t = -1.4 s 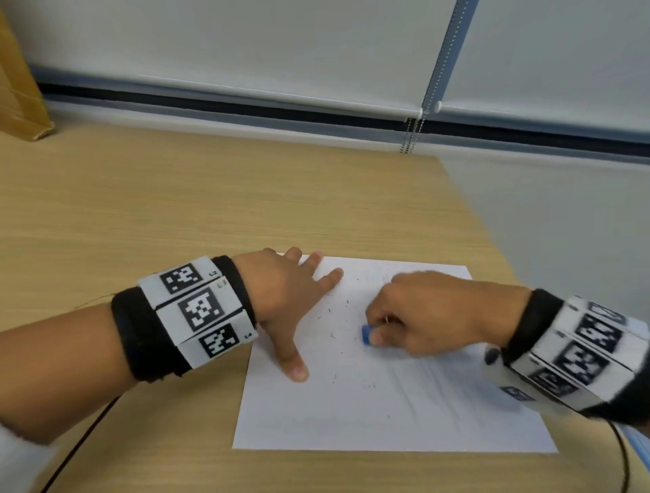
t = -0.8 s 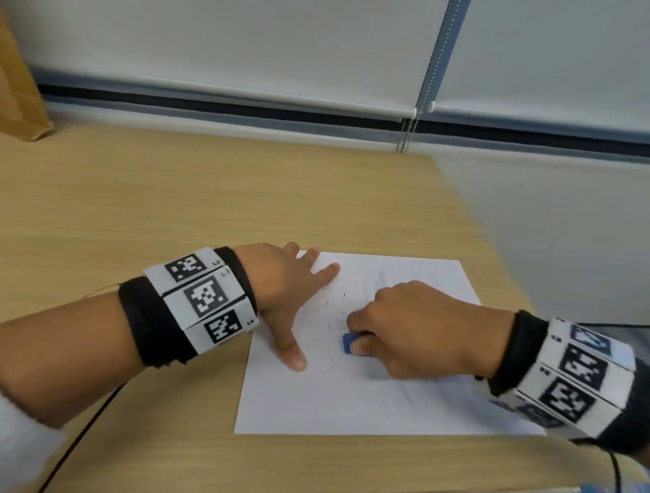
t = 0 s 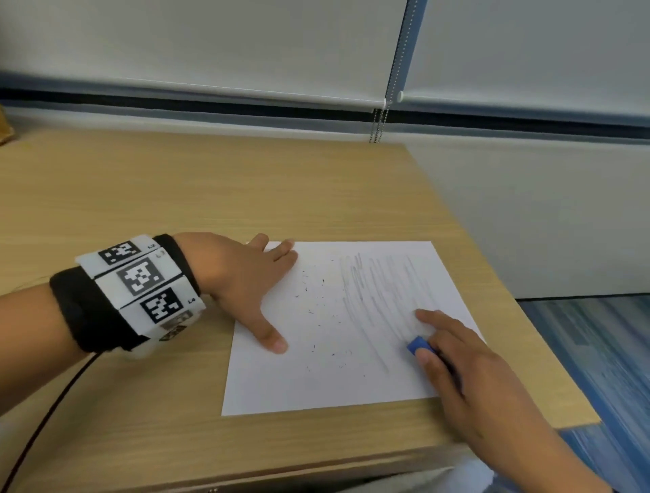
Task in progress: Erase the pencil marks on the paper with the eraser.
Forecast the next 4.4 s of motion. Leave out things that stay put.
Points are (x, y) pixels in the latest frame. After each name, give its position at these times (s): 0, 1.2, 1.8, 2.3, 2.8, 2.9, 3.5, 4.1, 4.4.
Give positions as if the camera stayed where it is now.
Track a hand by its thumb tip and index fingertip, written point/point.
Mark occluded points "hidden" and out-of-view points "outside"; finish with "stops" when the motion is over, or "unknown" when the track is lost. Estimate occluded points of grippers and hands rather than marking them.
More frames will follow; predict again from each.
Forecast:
small blue eraser: (420, 348) (423, 343) (420, 341) (421, 341) (427, 340) (439, 326) (348, 250) (343, 253) (342, 261)
left hand: (280, 350)/(293, 251) (332, 330)/(325, 263) (305, 298)/(297, 244) (307, 345)/(315, 275) (325, 320)/(323, 259) (322, 321)/(326, 255) (320, 322)/(330, 242) stops
right hand: (426, 356)/(423, 377) (427, 353)/(414, 365) (428, 349)/(411, 359) (427, 348)/(409, 357) (411, 350)/(419, 358) (427, 346)/(428, 346) (341, 251)/(353, 249) (335, 254)/(341, 247) (335, 261)/(342, 255)

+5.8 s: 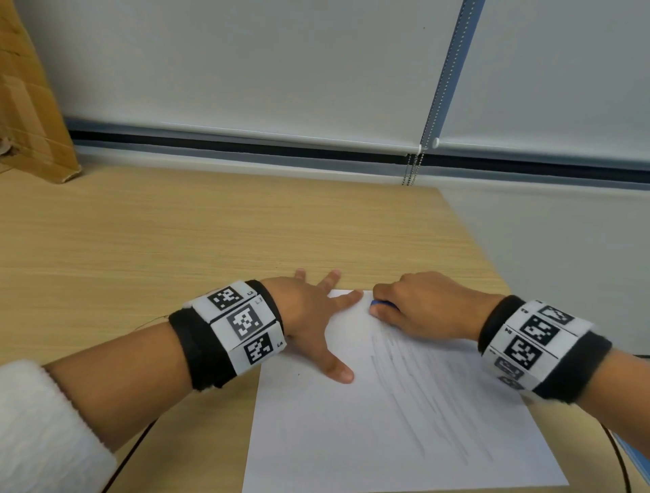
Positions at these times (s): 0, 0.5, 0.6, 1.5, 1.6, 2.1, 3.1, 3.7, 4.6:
small blue eraser: (380, 304) (376, 339) (379, 314) (371, 339) (373, 339) (385, 369) (370, 308) (387, 379) (374, 360)
left hand: (347, 384)/(361, 291) (346, 383)/(360, 291) (347, 384)/(359, 292) (345, 384)/(359, 292) (345, 384)/(360, 293) (345, 385)/(359, 292) (340, 411)/(361, 301) (340, 410)/(367, 306) (344, 427)/(364, 306)
right hand: (371, 303)/(388, 309) (366, 342)/(389, 347) (370, 318)/(394, 324) (362, 344)/(398, 348) (363, 345)/(401, 349) (374, 375)/(406, 368) (361, 310)/(392, 320) (379, 386)/(411, 380) (365, 362)/(390, 362)

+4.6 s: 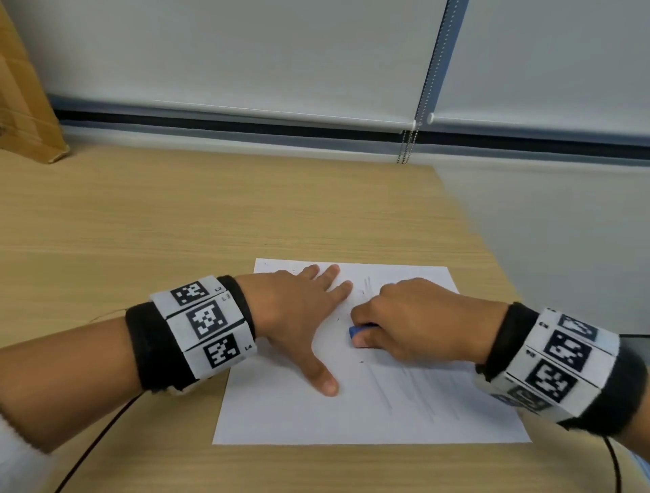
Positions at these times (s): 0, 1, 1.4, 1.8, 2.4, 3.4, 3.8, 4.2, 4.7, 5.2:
small blue eraser: (359, 330) (381, 372) (384, 369) (375, 360) (363, 283) (372, 265) (359, 274) (369, 297) (372, 272) (376, 323)
left hand: (327, 393)/(351, 280) (337, 400)/(350, 279) (340, 400)/(342, 275) (341, 399)/(342, 274) (340, 398)/(344, 274) (338, 398)/(345, 273) (340, 397)/(345, 271) (335, 400)/(348, 275) stops
right hand: (349, 332)/(375, 333) (373, 378)/(395, 371) (380, 377)/(399, 370) (365, 366)/(391, 363) (355, 287)/(386, 291) (363, 270)/(389, 276) (350, 278)/(374, 281) (363, 297)/(392, 299) (364, 274)/(392, 282) (367, 326)/(398, 326)

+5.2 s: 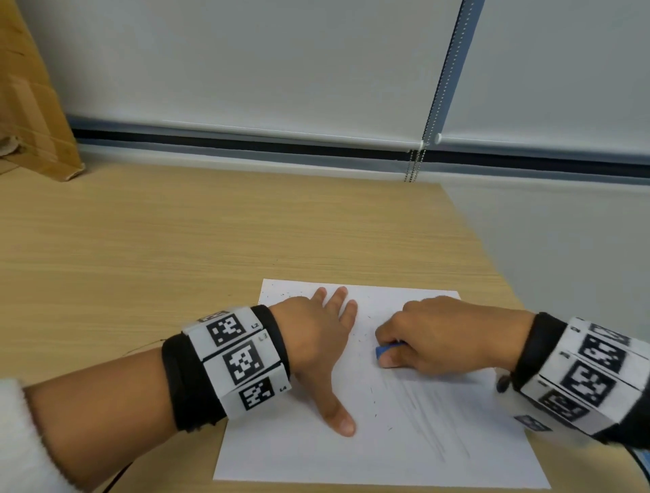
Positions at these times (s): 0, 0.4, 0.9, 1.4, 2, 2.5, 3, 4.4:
small blue eraser: (385, 350) (379, 341) (377, 348) (389, 398) (375, 379) (381, 337) (378, 301) (384, 351)
right hand: (376, 352)/(407, 353) (370, 343)/(398, 342) (369, 348)/(393, 347) (382, 400)/(399, 394) (366, 385)/(388, 378) (372, 343)/(405, 344) (366, 307)/(398, 314) (374, 358)/(405, 354)

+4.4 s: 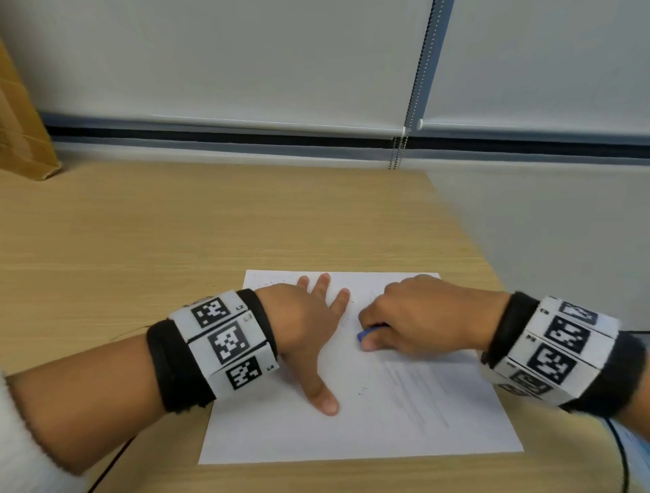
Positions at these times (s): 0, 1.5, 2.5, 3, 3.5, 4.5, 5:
small blue eraser: (367, 332) (430, 384) (455, 416) (455, 415) (456, 414) (429, 288) (369, 280)
left hand: (327, 414)/(347, 287) (327, 413)/(340, 285) (357, 443)/(364, 333) (356, 409)/(353, 315) (360, 339)/(337, 276) (352, 361)/(357, 272) (350, 366)/(355, 268)
right hand: (357, 340)/(387, 334) (427, 394)/(441, 392) (461, 416)/(451, 434) (462, 417)/(453, 436) (461, 414)/(454, 436) (425, 294)/(433, 303) (366, 282)/(374, 282)

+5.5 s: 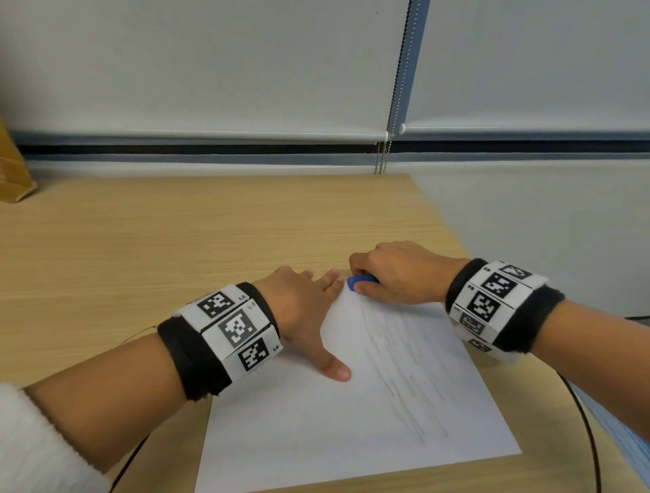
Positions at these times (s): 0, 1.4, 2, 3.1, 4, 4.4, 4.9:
small blue eraser: (359, 282) (367, 313) (370, 320) (373, 347) (378, 304) (375, 332) (364, 296)
right hand: (354, 281)/(366, 279) (363, 312)/(394, 313) (367, 321)/(400, 317) (366, 350)/(394, 345) (375, 306)/(404, 305) (374, 331)/(396, 329) (359, 298)/(380, 299)

